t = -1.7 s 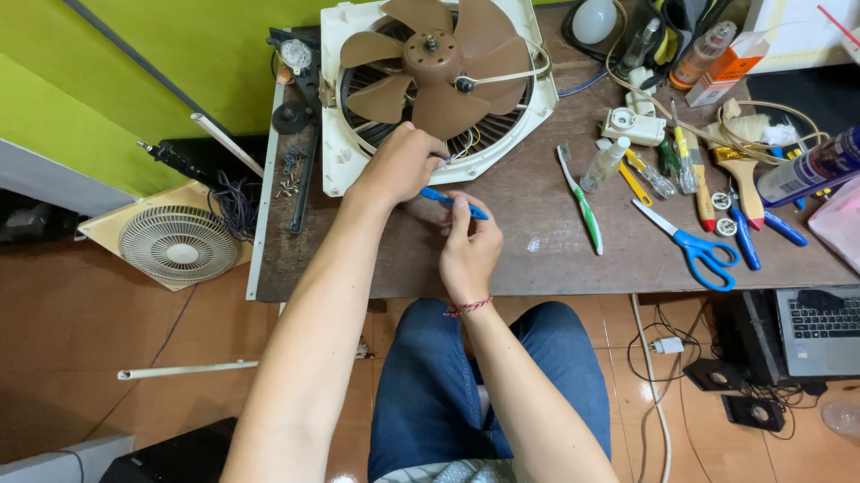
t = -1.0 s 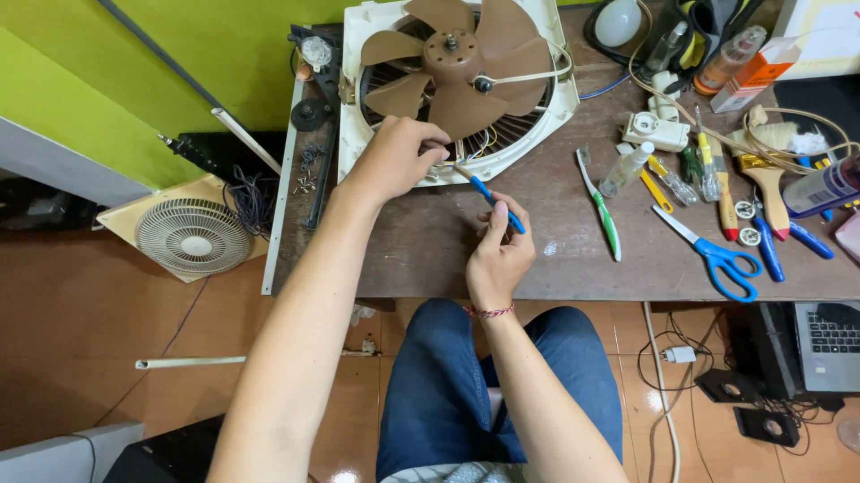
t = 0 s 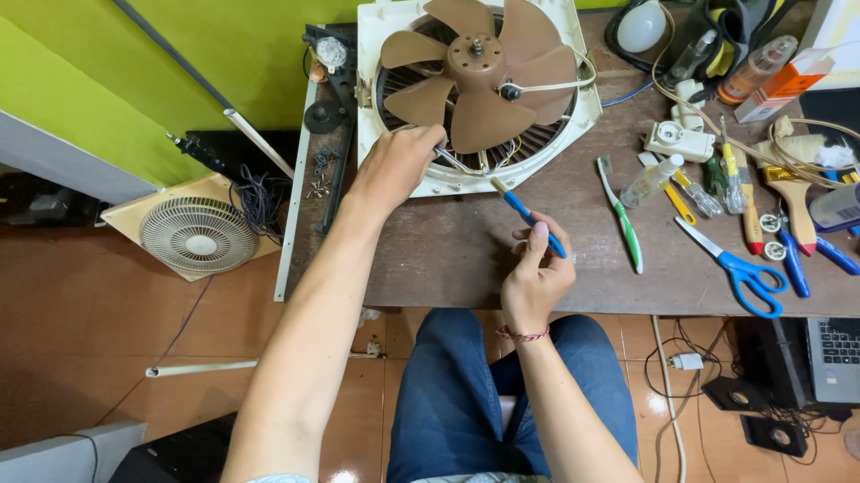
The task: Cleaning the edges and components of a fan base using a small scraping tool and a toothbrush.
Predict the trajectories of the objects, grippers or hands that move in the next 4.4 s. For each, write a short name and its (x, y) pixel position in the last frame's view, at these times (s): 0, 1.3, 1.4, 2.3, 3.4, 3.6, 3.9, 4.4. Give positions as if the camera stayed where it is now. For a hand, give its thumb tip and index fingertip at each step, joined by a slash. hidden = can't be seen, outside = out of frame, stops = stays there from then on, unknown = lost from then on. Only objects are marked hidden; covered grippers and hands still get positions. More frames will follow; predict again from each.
small blue-handled brush: (528, 216) (495, 217) (502, 215) (499, 215) (459, 225) (503, 222) (471, 227) (484, 221)
left hand: (431, 151)/(440, 143) (440, 155)/(448, 150) (440, 157)/(449, 152) (436, 156)/(444, 152) (439, 177)/(447, 169) (436, 186)/(447, 178) stops
right hand: (544, 223)/(531, 215) (503, 222)/(493, 210) (509, 222)/(501, 210) (514, 220)/(499, 212) (470, 235)/(460, 221) (511, 234)/(503, 218) (480, 235)/(470, 221) (487, 229)/(478, 214)

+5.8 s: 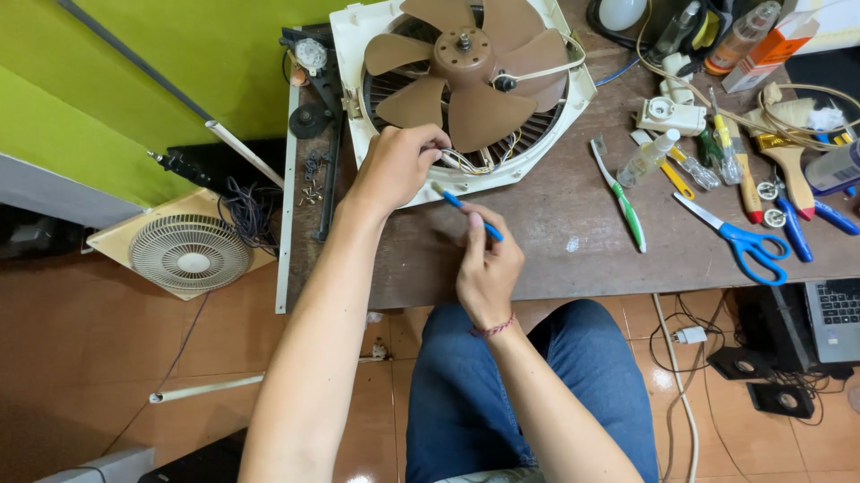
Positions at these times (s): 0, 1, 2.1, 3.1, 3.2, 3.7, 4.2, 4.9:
small blue-handled brush: (468, 212) (468, 202) (497, 194) (440, 200) (441, 208) (531, 196) (499, 211) (501, 195)
bundle of thin fan wires: (469, 164) (466, 171) (466, 169) (470, 170) (471, 168) (470, 167) (470, 169) (499, 175)
left hand: (437, 153)/(449, 147) (437, 163)/(449, 156) (438, 160)/(448, 153) (440, 161)/(450, 153) (440, 159)/(450, 151) (437, 157)/(447, 150) (437, 160)/(447, 153) (362, 156)/(357, 140)
right hand: (475, 214)/(462, 208) (467, 207)/(460, 200) (510, 188)/(501, 189) (441, 202)/(432, 197) (445, 209)/(434, 204) (548, 195)/(531, 193) (516, 208)/(499, 205) (513, 192)/(502, 191)

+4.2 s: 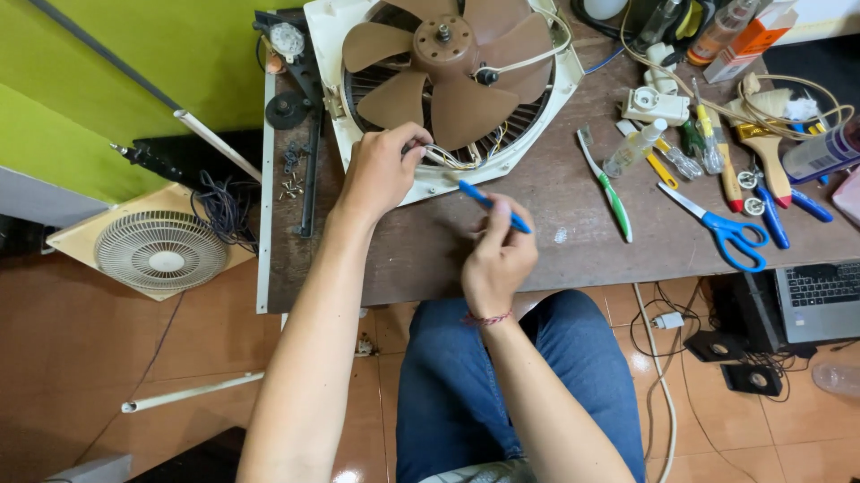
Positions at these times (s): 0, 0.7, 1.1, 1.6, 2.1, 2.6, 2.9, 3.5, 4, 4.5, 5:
small blue-handled brush: (488, 204) (490, 188) (522, 181) (538, 177) (585, 184) (515, 182) (487, 173) (491, 181) (465, 219) (493, 201) (492, 207)
white fan base with brown blades: (443, 79) (440, 82) (446, 80) (452, 78) (485, 78) (481, 82) (479, 81) (473, 85) stops
bundle of thin fan wires: (457, 161) (487, 167) stops
left hand: (422, 152)/(432, 144) (343, 149)/(338, 131) (349, 167)/(340, 144) (356, 165)/(343, 135) (393, 170)/(376, 146) (393, 175)/(385, 156) stops
right hand: (505, 201)/(487, 198) (502, 185)/(490, 184) (532, 175)/(519, 178) (550, 170)/(535, 170) (603, 177)/(586, 178) (519, 178)/(514, 176) (492, 158)/(490, 166) (495, 170)/(490, 177) (478, 214)/(467, 220) (507, 194)/(494, 195) (504, 198)/(491, 203)

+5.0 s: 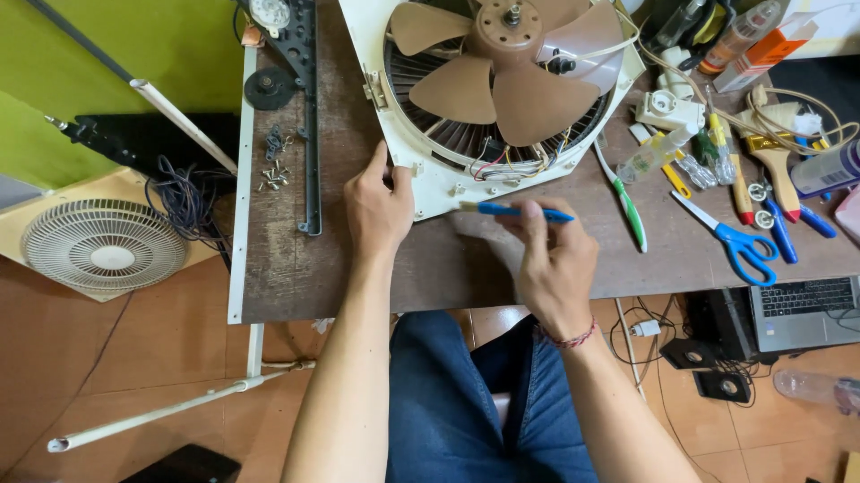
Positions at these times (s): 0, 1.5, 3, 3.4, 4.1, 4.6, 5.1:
small blue-handled brush: (516, 211) (610, 201) (534, 193) (483, 183) (454, 154) (448, 144) (415, 111)
left hand: (394, 170)/(383, 143) (399, 172)/(387, 144) (396, 171)/(385, 144) (397, 170)/(385, 146) (394, 169)/(383, 141) (390, 156)/(383, 138) (384, 152)/(394, 140)
right hand: (532, 201)/(513, 206) (630, 201)/(612, 196) (535, 189)/(523, 189) (489, 178)/(478, 177) (461, 139)/(453, 148) (453, 138)/(447, 138) (408, 104)/(411, 112)

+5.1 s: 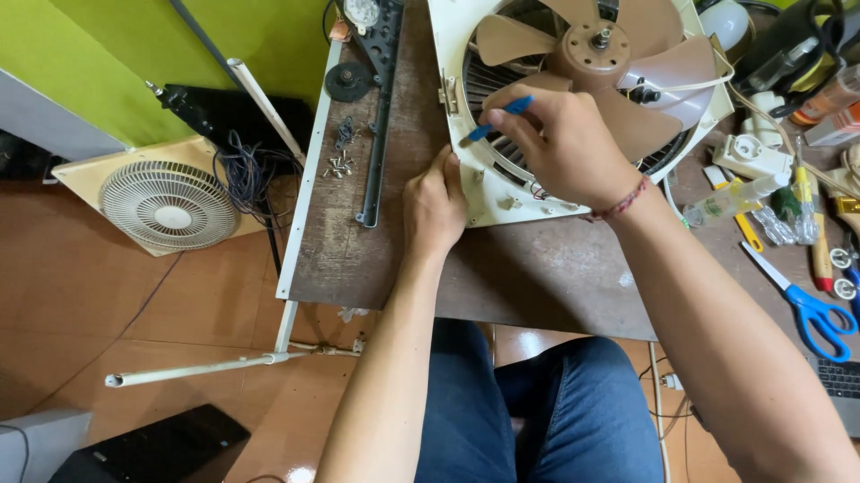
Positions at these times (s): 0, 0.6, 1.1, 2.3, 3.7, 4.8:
small blue-handled brush: (494, 122) (476, 100) (485, 161) (488, 131) (490, 152) (460, 144)
right hand: (489, 114)/(490, 122) (468, 95)/(471, 104) (482, 156)/(478, 157) (480, 134)/(480, 135) (484, 163)/(517, 168) (446, 142)/(478, 143)

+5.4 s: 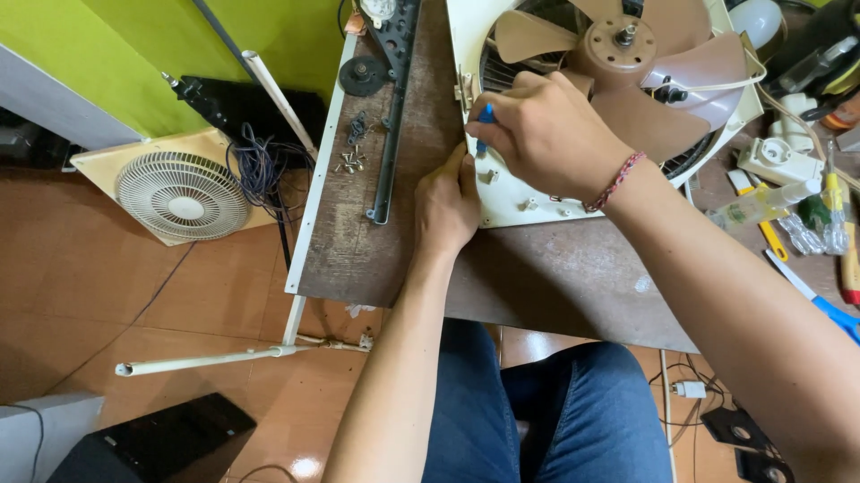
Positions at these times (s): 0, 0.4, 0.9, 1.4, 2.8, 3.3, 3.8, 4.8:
small blue-handled brush: (484, 130) (496, 137) (484, 116) (493, 107) (538, 164) (523, 185) (525, 172) (525, 236)
right hand: (472, 127)/(496, 135) (485, 128)/(529, 137) (476, 116)/(479, 121) (480, 101)/(505, 109) (528, 161)/(537, 165) (524, 173)/(522, 178) (527, 148)/(527, 165) (530, 233)/(525, 232)

